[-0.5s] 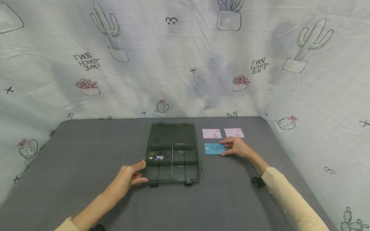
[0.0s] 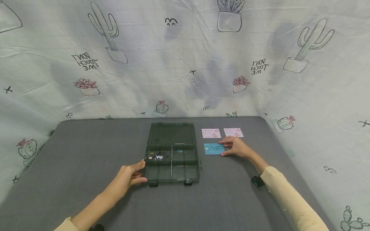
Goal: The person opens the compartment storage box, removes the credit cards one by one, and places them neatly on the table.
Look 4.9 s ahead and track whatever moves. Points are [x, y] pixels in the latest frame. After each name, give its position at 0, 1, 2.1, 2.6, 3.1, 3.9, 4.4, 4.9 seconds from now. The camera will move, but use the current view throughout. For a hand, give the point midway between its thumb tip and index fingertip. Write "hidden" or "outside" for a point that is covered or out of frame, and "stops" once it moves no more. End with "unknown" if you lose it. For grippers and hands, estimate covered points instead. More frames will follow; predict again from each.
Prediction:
black VIP card: [158, 156] [158, 156] [158, 156] [158, 156] [158, 156] [159, 153] [158, 155] [162, 149]
right hand: [219, 150] [224, 148] [189, 157] [171, 158] [165, 155] [163, 153] [164, 154] [168, 149]

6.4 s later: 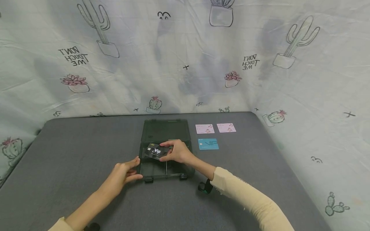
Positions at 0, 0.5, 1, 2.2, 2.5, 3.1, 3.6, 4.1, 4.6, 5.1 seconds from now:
black VIP card: [157, 151] [156, 151] [157, 153] [168, 160] [173, 159] [185, 156] [196, 161] [207, 164] [216, 162] [224, 158]
right hand: [157, 155] [158, 155] [160, 154] [173, 160] [178, 158] [190, 157] [200, 161] [212, 164] [221, 162] [228, 158]

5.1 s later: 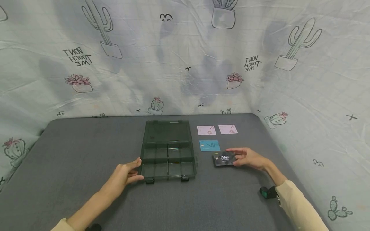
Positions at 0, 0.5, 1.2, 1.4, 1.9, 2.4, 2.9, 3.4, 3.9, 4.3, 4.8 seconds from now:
black VIP card: [225, 158] [233, 155] [236, 148] [236, 146] [235, 143] [233, 143] stops
right hand: [230, 159] [237, 156] [241, 149] [241, 147] [239, 144] stops

